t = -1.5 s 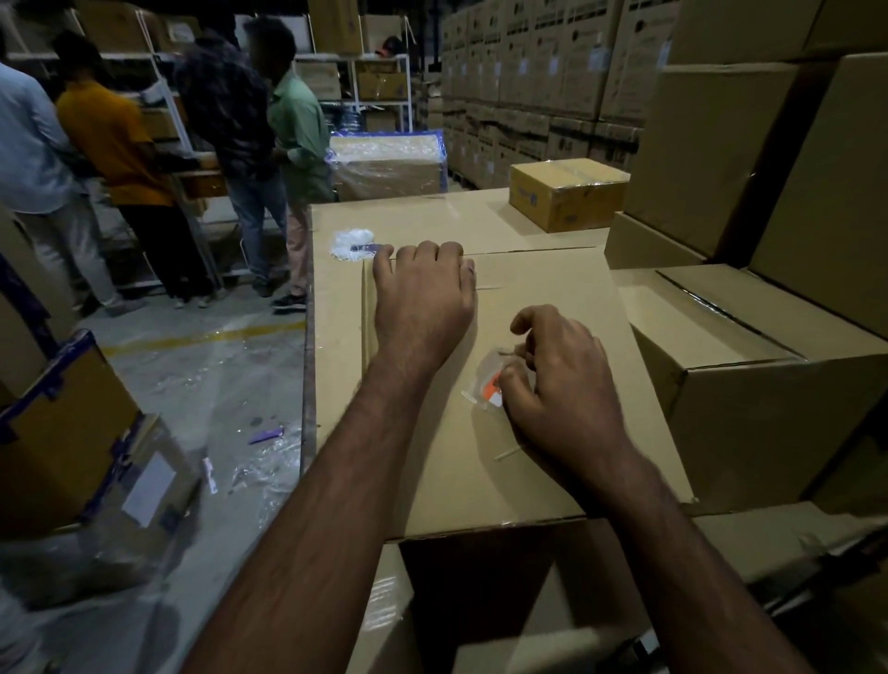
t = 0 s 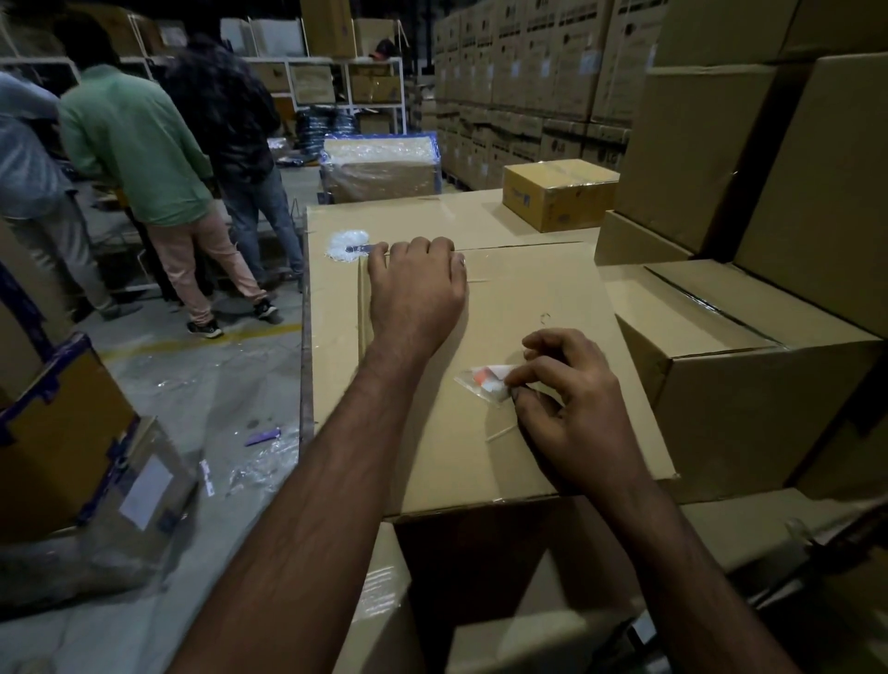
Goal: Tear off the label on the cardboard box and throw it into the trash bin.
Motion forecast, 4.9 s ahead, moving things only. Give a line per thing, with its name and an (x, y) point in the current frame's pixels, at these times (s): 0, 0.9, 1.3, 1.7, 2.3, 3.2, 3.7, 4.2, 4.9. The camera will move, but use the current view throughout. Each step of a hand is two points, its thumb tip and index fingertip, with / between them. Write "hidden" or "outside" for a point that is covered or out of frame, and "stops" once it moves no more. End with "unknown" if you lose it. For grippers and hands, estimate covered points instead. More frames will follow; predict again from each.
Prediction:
orange and white label with clear tape: (487, 382) (532, 397) (520, 420) (533, 429) (533, 425) (503, 416) (587, 405) (596, 415) (612, 481)
plain brown cardboard box: (506, 396) (505, 400) (503, 398) (501, 401) (497, 398) (501, 401) (493, 405) (504, 409) (532, 450)
left hand: (452, 253)/(442, 251) (452, 255)/(442, 255) (452, 255)/(443, 256) (453, 257)/(443, 258) (451, 258)/(442, 257) (454, 260)/(443, 257) (473, 258)/(448, 258) (514, 271)/(452, 259) (546, 384)/(481, 356)
right hand: (514, 390)/(509, 384) (574, 390)/(555, 395) (525, 383)/(519, 360) (527, 377)/(509, 338) (534, 372)/(518, 339) (508, 388)/(485, 352) (605, 387)/(613, 329) (611, 402)/(616, 347) (620, 476)/(627, 422)

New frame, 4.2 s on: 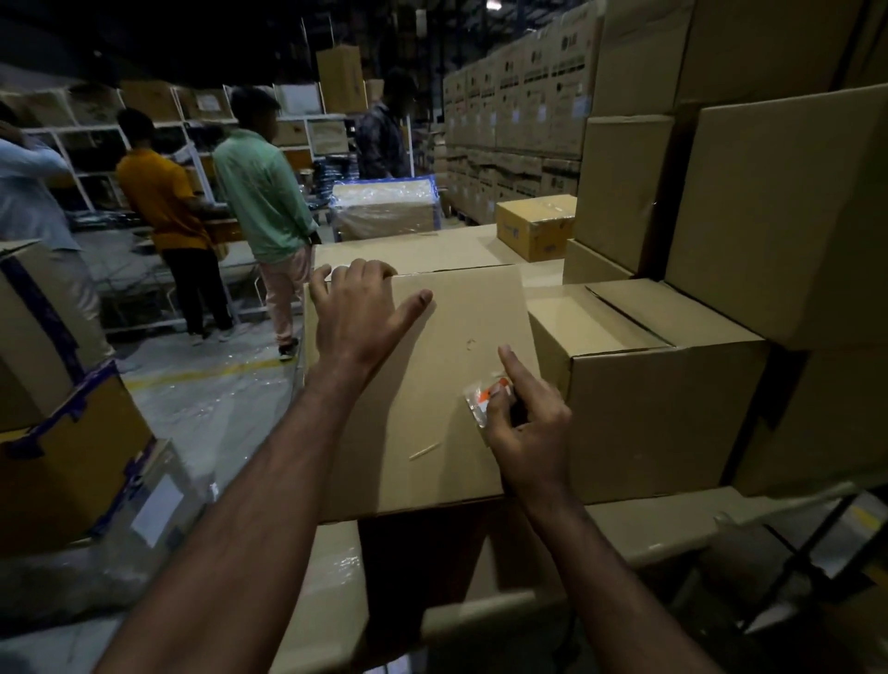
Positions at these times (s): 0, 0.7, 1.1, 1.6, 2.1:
orange and white label with clear tape: (487, 397) (517, 461) (539, 482) (671, 501) outside
plain brown cardboard box: (419, 396) (443, 430) (436, 430) (417, 419) (417, 419)
left hand: (426, 285)/(387, 278) (448, 374)/(401, 353) (441, 415)/(417, 386) (589, 463)/(600, 451) outside
right hand: (498, 386)/(504, 343) (524, 456)/(531, 410) (555, 478)/(558, 475) (694, 494)/(691, 497) outside

